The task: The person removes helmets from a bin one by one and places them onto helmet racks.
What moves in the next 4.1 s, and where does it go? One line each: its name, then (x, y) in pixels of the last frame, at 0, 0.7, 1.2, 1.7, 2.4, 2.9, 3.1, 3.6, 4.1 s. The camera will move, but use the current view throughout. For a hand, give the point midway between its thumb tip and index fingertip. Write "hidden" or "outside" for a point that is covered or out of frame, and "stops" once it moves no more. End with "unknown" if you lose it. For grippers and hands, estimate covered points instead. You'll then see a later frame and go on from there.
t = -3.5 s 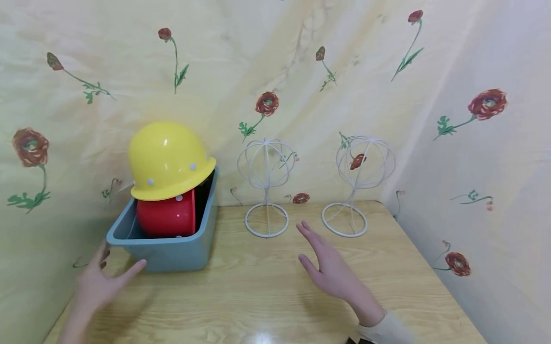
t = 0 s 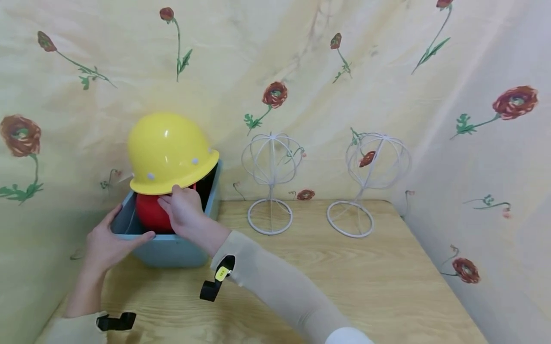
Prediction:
yellow hard hat: (170, 153) (169, 153) (159, 150) (156, 144) (200, 123) (227, 113) (242, 109) (268, 108) (288, 105)
right hand: (178, 179) (177, 175) (169, 172) (183, 175) (229, 163) (248, 155) (258, 152) (279, 149) (296, 148)

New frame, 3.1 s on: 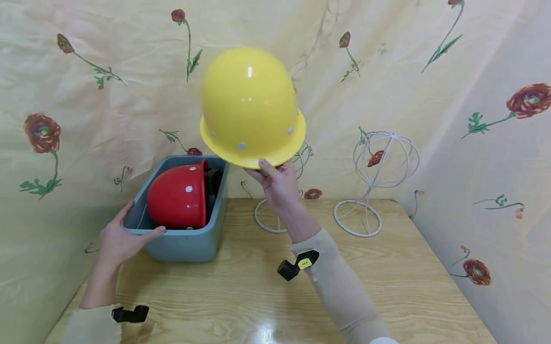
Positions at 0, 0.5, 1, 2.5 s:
yellow hard hat: (251, 108) (278, 107) (297, 104) (344, 105)
right hand: (267, 151) (288, 149) (306, 147) (356, 144)

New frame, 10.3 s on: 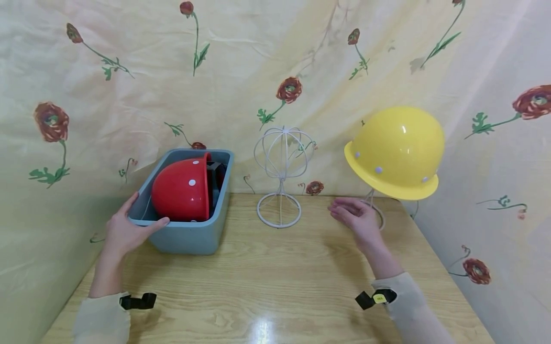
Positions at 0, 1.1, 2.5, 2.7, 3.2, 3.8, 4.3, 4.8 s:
right hand: (343, 205) (311, 213) (268, 211) (261, 209) (245, 205) (226, 200) (213, 205) (210, 199)

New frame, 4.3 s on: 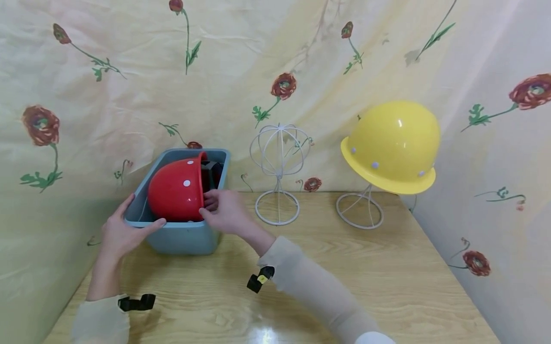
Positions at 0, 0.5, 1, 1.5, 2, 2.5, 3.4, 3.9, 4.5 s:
red hard hat: (177, 190) (176, 189) (178, 189) (178, 186) (182, 172) (194, 153) (228, 116) (253, 102) (281, 92)
right hand: (209, 205) (206, 199) (205, 193) (211, 181) (222, 168) (235, 159) (269, 139) (291, 132) (309, 130)

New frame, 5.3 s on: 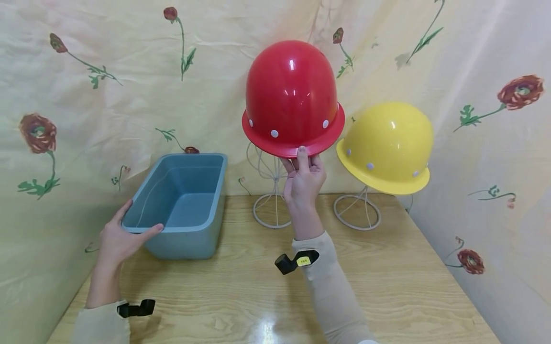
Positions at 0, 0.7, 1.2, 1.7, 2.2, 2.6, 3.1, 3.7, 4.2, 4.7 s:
red hard hat: (292, 99) (291, 106) (289, 112) (285, 118) (283, 126) (281, 130) (278, 138) (278, 143) stops
right hand: (313, 140) (309, 147) (307, 150) (303, 154) (301, 159) (300, 162) (297, 168) (296, 176) (288, 178) (288, 176)

